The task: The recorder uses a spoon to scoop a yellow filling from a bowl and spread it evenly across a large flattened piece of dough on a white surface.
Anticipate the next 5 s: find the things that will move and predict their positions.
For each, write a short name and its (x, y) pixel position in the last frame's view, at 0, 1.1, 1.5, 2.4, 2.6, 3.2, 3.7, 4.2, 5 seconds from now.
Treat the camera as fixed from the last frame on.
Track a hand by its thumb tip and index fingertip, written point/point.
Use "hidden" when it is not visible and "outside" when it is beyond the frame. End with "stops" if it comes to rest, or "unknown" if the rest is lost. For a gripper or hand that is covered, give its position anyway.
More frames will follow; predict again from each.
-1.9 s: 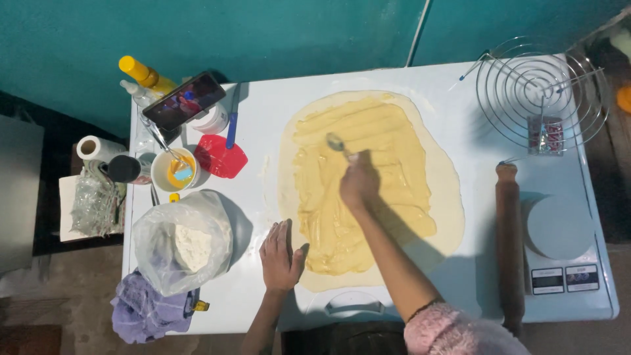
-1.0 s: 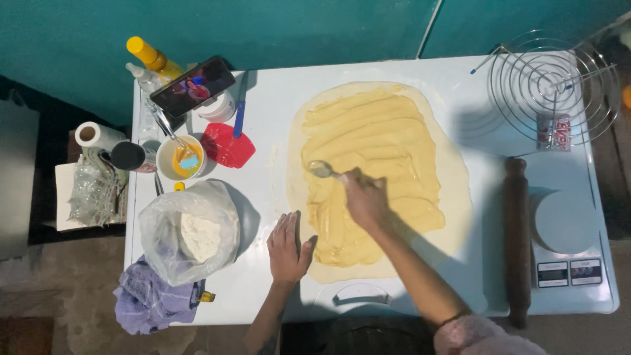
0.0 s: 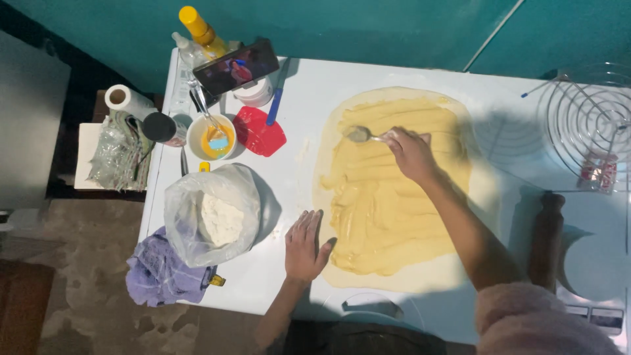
metal spoon: (370, 137) (373, 127) (371, 116) (355, 145) (402, 101) (361, 120) (452, 151) (453, 161) (479, 214)
right hand: (386, 148)/(379, 147) (386, 137)/(386, 135) (381, 132)/(377, 129) (372, 147)/(367, 140) (414, 114)/(414, 108) (373, 134)/(378, 128) (455, 168)/(464, 162) (460, 182)/(456, 174) (490, 234)/(491, 230)

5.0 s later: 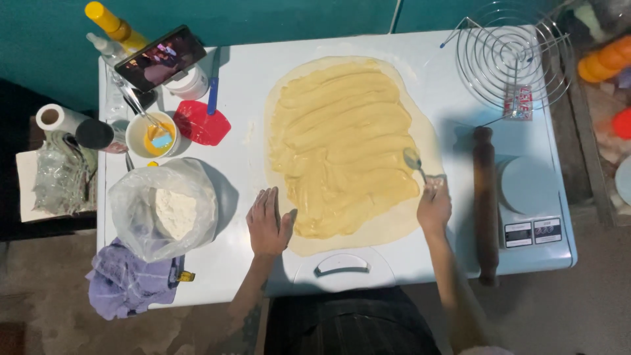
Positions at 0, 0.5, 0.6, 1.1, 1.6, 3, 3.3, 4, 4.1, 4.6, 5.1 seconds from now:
metal spoon: (418, 166) (431, 141) (443, 154) (429, 145) (425, 182) (312, 172) (307, 157) (317, 181) (310, 160) (308, 152) (317, 141)
left hand: (290, 213)/(272, 190) (294, 213)/(275, 191) (295, 212)/(276, 190) (297, 212)/(276, 189) (297, 213)/(285, 189) (300, 233)/(288, 208) (299, 234)/(291, 211) (292, 236)/(290, 216) (292, 237)/(290, 216) (291, 237)/(281, 213) (290, 240)/(281, 212)
right hand: (430, 181)/(430, 178) (452, 148)/(451, 144) (462, 157)/(457, 154) (450, 146)/(452, 145) (440, 195)/(442, 194) (330, 165)/(335, 164) (326, 144)/(328, 145) (330, 182)/(330, 182) (326, 168)/(328, 170) (321, 151)/(321, 152) (330, 145)/(333, 147)

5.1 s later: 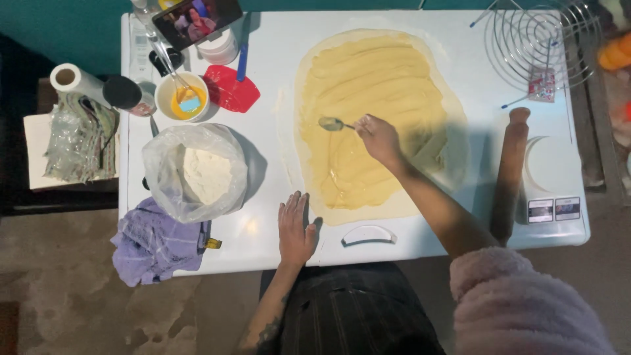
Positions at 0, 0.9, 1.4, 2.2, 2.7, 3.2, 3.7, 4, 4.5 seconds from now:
metal spoon: (343, 125) (347, 208) (370, 194) (347, 190) (377, 211) (392, 169) (429, 150) (408, 125) (393, 105)
right hand: (356, 130)/(359, 132) (361, 234)/(364, 226) (376, 223)/(378, 215) (349, 226)/(354, 208) (396, 240)/(399, 219) (401, 195)/(402, 179) (419, 182)/(427, 164) (409, 158)/(420, 142) (390, 127)/(393, 124)

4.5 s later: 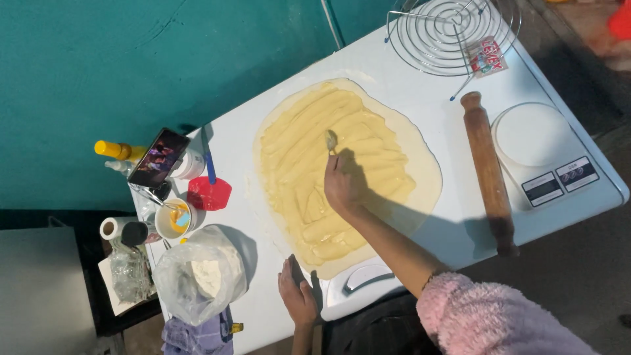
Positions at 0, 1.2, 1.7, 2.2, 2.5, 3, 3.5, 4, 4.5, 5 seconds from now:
metal spoon: (331, 149) (425, 159) (435, 177) (441, 174) (424, 150) (401, 133) (429, 193) (429, 216) (430, 203) (392, 218)
right hand: (337, 167)/(340, 164) (438, 149)/(432, 147) (446, 164)/(444, 165) (456, 166)/(451, 166) (442, 146)/(441, 146) (418, 129)/(414, 127) (446, 182)/(444, 182) (443, 224)/(446, 224) (436, 223)/(438, 222) (400, 240)/(402, 237)

